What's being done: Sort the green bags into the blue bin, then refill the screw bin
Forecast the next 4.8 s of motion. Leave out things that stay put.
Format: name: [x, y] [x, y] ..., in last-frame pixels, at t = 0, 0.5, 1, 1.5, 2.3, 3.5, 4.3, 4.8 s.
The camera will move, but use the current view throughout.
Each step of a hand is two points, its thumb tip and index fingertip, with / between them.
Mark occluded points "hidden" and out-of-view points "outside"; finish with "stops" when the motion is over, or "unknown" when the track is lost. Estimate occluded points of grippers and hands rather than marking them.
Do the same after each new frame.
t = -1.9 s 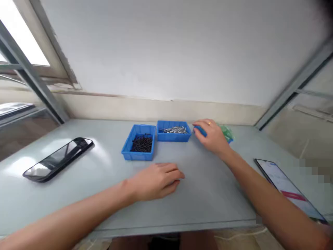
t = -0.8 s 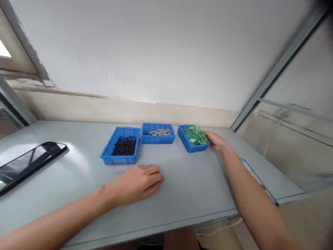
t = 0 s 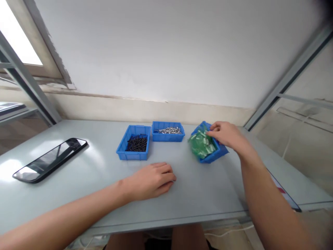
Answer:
blue plastic bin: [209, 144] [196, 151] [192, 149] [211, 142] [196, 132] stops
bunch of green bags: [201, 144] [174, 158] [177, 162] stops
left hand: [171, 184]/[173, 184] [174, 190]/[176, 190] [175, 192]/[177, 192] [174, 187]/[175, 188] [169, 171]/[170, 169] [161, 148]/[159, 149] [163, 149]/[158, 164] [165, 151]/[163, 158]
right hand: [208, 134]/[210, 133] [195, 144]/[202, 134] [193, 157]/[195, 144] [216, 149]/[219, 138] [208, 130]/[207, 136] [175, 154]/[176, 157] [176, 152]/[179, 155] [177, 151]/[178, 148]

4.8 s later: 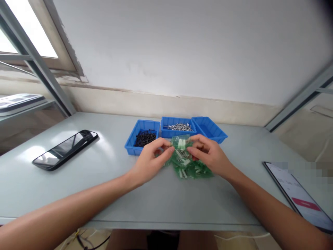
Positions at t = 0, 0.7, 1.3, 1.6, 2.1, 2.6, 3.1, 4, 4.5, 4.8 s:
left hand: [174, 148]/[172, 155] [176, 158]/[183, 159] [177, 152]/[174, 152] [178, 151]/[173, 153] [179, 154]/[175, 155] [182, 164]/[181, 160] [178, 155]/[175, 150] [170, 145]/[175, 147] [174, 148]/[171, 135] [175, 149]/[173, 144]
right hand: [187, 149]/[189, 146] [183, 154]/[186, 162] [184, 152]/[188, 164] [185, 151]/[190, 162] [184, 150]/[192, 141] [185, 151]/[191, 146] [183, 156]/[182, 149] [189, 151]/[180, 143] [187, 149]/[181, 149] [188, 148]/[183, 147]

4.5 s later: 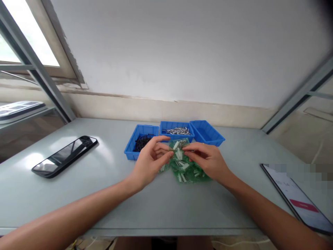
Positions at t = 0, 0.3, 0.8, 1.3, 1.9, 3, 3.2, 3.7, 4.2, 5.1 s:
small green bag of hardware: [178, 150] [179, 150] [179, 149] [182, 151] [197, 138] [183, 152] [184, 151] [185, 151] [208, 137] [207, 138]
left hand: [174, 153]/[171, 141] [175, 154]/[173, 149] [177, 156]/[176, 150] [177, 162]/[184, 157] [178, 179]/[185, 171] [178, 154]/[177, 168] [179, 156]/[175, 157] [177, 156]/[177, 157] [180, 175]/[179, 173] [172, 151]/[169, 153]
right hand: [186, 154]/[181, 154] [188, 153]/[183, 152] [181, 165]/[180, 150] [184, 155]/[180, 154] [195, 141]/[193, 137] [194, 151]/[184, 149] [192, 151]/[189, 154] [191, 150]/[189, 151] [209, 132]/[207, 127] [187, 162]/[182, 153]

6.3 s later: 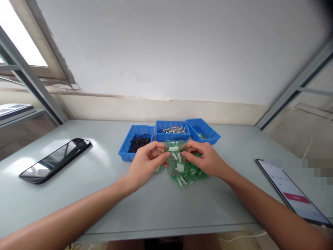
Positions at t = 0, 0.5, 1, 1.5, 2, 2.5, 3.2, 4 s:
left hand: [172, 155]/[168, 152] [168, 153]/[167, 155] [165, 150]/[170, 151] [169, 153]/[166, 142] [170, 154]/[168, 155] [171, 157]/[172, 156] [170, 155]/[168, 156] [172, 157]/[171, 155]
right hand: [182, 155]/[184, 158] [185, 152]/[180, 153] [190, 156]/[183, 152] [184, 155]/[181, 156] [185, 154]/[182, 152] [181, 157]/[177, 149] [177, 161]/[174, 156] [177, 157]/[176, 156]

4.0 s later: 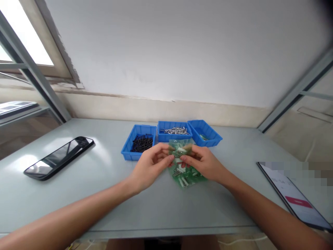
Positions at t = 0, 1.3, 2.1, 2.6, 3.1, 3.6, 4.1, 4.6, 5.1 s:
small green bag of hardware: [180, 149] [178, 153] stops
left hand: [175, 158]/[174, 155] [172, 155]/[173, 156] [171, 152]/[168, 148] [177, 158]/[174, 161] [174, 156]/[166, 165] [179, 162]/[175, 163] [176, 159]/[172, 164] [175, 157]/[174, 160] [173, 152]/[172, 157]
right hand: [180, 158]/[179, 157] [187, 152]/[180, 151] [186, 152]/[184, 144] [186, 152]/[183, 140] [183, 155]/[183, 161] [182, 157]/[182, 163] [180, 158]/[182, 164] [181, 158]/[182, 163] [185, 151]/[192, 161]

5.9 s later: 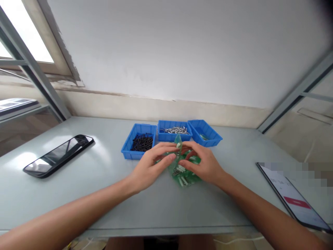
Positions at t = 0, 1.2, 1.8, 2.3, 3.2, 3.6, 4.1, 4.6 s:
left hand: [175, 157]/[181, 153] [170, 152]/[168, 152] [170, 151]/[167, 154] [171, 150]/[172, 153] [174, 155]/[171, 142] [174, 157]/[170, 155] stops
right hand: [178, 162]/[177, 146] [184, 151]/[186, 156] [186, 149]/[183, 151] [192, 146]/[184, 149] [186, 153]/[187, 154] [185, 155]/[181, 155] stops

